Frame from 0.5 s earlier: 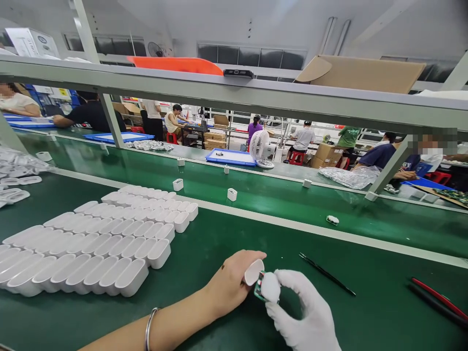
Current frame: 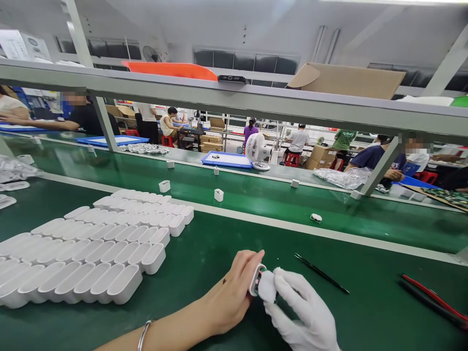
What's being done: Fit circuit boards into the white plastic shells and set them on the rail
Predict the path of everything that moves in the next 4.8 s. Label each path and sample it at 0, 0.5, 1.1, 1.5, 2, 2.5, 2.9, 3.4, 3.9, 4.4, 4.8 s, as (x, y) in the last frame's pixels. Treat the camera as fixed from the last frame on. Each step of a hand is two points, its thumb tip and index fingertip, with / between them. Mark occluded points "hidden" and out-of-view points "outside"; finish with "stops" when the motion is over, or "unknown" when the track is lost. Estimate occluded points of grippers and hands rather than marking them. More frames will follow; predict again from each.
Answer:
white plastic shell: (256, 280) (258, 287) (253, 284) (246, 278) (248, 293) (248, 286) (250, 281) (277, 211) (256, 208) stops
green circuit board with white pad: (265, 286) (264, 285) (253, 284) (246, 279) (248, 294) (244, 284) (252, 277) hidden hidden hidden hidden
black tweezers: (322, 273) (322, 273) (322, 273) (289, 259) (289, 266) (288, 273) (297, 273) stops
green circuit board with white pad: (316, 217) (316, 217) (316, 217) (316, 217) (316, 217) (316, 217) (316, 217) (316, 217) (274, 241) (236, 262) (238, 283)
left hand: (242, 290)/(265, 255) (243, 288)/(269, 261) (250, 298)/(265, 268) (247, 297)/(259, 275) (238, 311)/(265, 276) (237, 298)/(258, 261) (246, 290)/(247, 247) (196, 231)/(197, 216) (210, 230)/(213, 226) (217, 245)/(216, 219) (225, 248)/(230, 233)
right hand: (272, 298)/(271, 278) (268, 300)/(264, 274) (296, 266)/(294, 251) (298, 267)/(291, 268) (288, 292)/(269, 292) (291, 275)/(284, 278) (259, 296)/(253, 262) (280, 208)/(279, 208) (230, 209)/(232, 205) (260, 267)/(251, 267) (267, 280)/(247, 263)

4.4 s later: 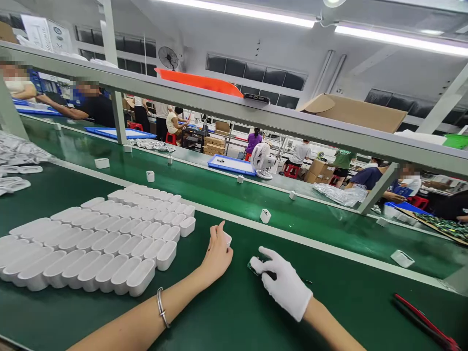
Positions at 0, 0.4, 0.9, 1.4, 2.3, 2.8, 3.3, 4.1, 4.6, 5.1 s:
white plastic shell: (226, 240) (233, 243) (244, 253) (251, 264) (251, 269) stops
green circuit board with white pad: (254, 265) (261, 284) (277, 291) (289, 291) (286, 293) (286, 294) (283, 291) (280, 290) (281, 290) (287, 289)
left hand: (225, 248)/(225, 223) (232, 252)/(237, 238) (240, 260)/(253, 242) (245, 269)/(263, 251) (247, 270)/(267, 254) (247, 270)/(267, 255) (248, 269)/(268, 254) (248, 270)/(268, 255) (247, 269)/(267, 256) (246, 272)/(266, 258)
right hand: (265, 273)/(256, 272) (272, 286)/(254, 268) (265, 287)/(264, 273) (269, 281)/(268, 269) (268, 284)/(268, 269) (268, 285)/(269, 271) (267, 283)/(268, 269) (267, 284)/(268, 270) (267, 279)/(263, 267) (269, 282)/(273, 254)

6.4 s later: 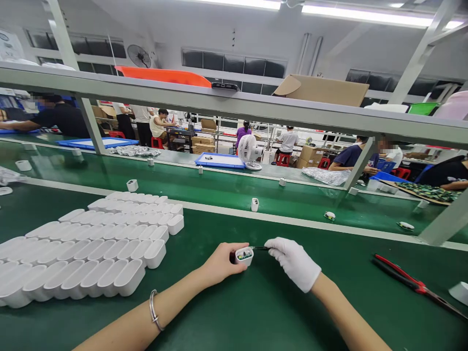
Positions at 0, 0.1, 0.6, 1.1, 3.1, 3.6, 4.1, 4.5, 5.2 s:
black tweezers: (263, 249) (258, 255) (257, 260) (281, 250) (275, 246) (275, 246) (267, 246) (289, 238) (305, 248)
white plastic shell: (244, 256) (245, 258) (245, 261) (247, 256) (271, 194) stops
green circuit board with white pad: (245, 254) (246, 259) (248, 266) (246, 260) hidden hidden hidden hidden hidden
white plastic shell: (175, 224) (175, 224) (175, 224) (175, 224) hidden hidden hidden (227, 236) (229, 237)
green circuit board with white pad: (330, 215) (330, 215) (330, 215) (330, 215) hidden (252, 272) (254, 270) (254, 270) (255, 265)
right hand: (272, 249)/(264, 250) (269, 255)/(259, 256) (274, 261)/(266, 268) (287, 250)/(280, 252) (246, 268)/(247, 261) (245, 288)/(250, 271) (272, 249)/(267, 240) (289, 243)/(289, 239) (259, 278)/(257, 268)

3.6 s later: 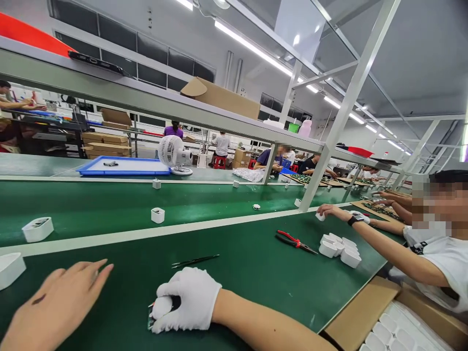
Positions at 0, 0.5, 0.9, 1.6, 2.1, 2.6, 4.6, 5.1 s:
black tweezers: (195, 260) (187, 263) (213, 244) (228, 249) stops
white plastic shell: hidden hidden (126, 275) (129, 275) (141, 282) (134, 309) (138, 302) (154, 297)
green circuit board with white pad: (161, 309) (169, 302) (169, 302) (171, 294) (180, 282) (166, 291) hidden (160, 292)
right hand: (148, 338)/(160, 308) (191, 265)/(187, 256) (211, 251)/(213, 245) (172, 311)/(170, 299) (178, 294)/(176, 281) (172, 293)/(160, 288) unknown

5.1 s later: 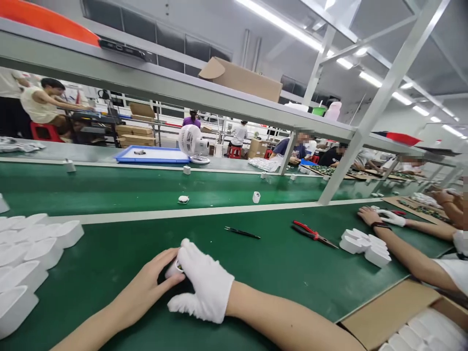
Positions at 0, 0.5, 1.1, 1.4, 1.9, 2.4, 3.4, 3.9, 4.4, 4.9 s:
white plastic shell: hidden hidden hidden hidden (43, 235) (131, 247) (156, 251) (163, 259) (162, 260) (166, 256)
green circuit board with white pad: (183, 200) (183, 200) (183, 200) (127, 203) (142, 227) (163, 260) (177, 259) (153, 268) (158, 264) (150, 263)
left hand: (178, 271)/(182, 251) (177, 277)/(174, 237) (101, 256)/(100, 240) (61, 258)/(63, 242) (46, 253)/(63, 226) (131, 245)/(134, 238) (156, 266)/(163, 242) (156, 270)/(172, 247) (152, 269)/(172, 244) (161, 264)/(172, 241)
right hand: (166, 311)/(172, 258) (171, 271)/(175, 268) (164, 204)/(170, 185) (136, 206)/(141, 205) (124, 205)/(131, 203) (186, 267)/(176, 239) (190, 263)/(189, 236) (181, 264)/(177, 254) (180, 263)/(175, 251) (181, 270)/(180, 240)

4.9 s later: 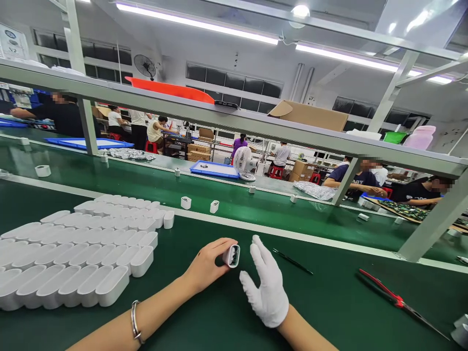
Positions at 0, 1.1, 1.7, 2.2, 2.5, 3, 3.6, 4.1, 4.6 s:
black tweezers: (293, 262) (261, 258) (241, 267) (255, 269) (241, 269) (242, 264) (265, 262) stops
white plastic shell: (232, 256) (232, 269) (231, 273) (231, 270) (232, 271) (233, 266) (230, 260) (242, 236) (265, 216)
green circuit board with white pad: (234, 256) (232, 269) (231, 273) (232, 270) (233, 271) (233, 266) (231, 259) (245, 232) hidden
left hand: (227, 263)/(237, 245) (230, 279)/(242, 263) (226, 284)/(246, 266) (227, 282)/(242, 265) (227, 284)/(244, 268) (228, 279)/(244, 262) (232, 271)/(238, 258) (230, 267)/(225, 234) (228, 263)/(229, 243)
right hand: (246, 274)/(252, 246) (266, 254)/(261, 254) (252, 271)/(248, 275) (260, 269)/(254, 274) (244, 272)/(242, 282) (245, 264)/(243, 272) (271, 266)/(267, 266) (242, 238)/(242, 232) (271, 222)/(272, 216)

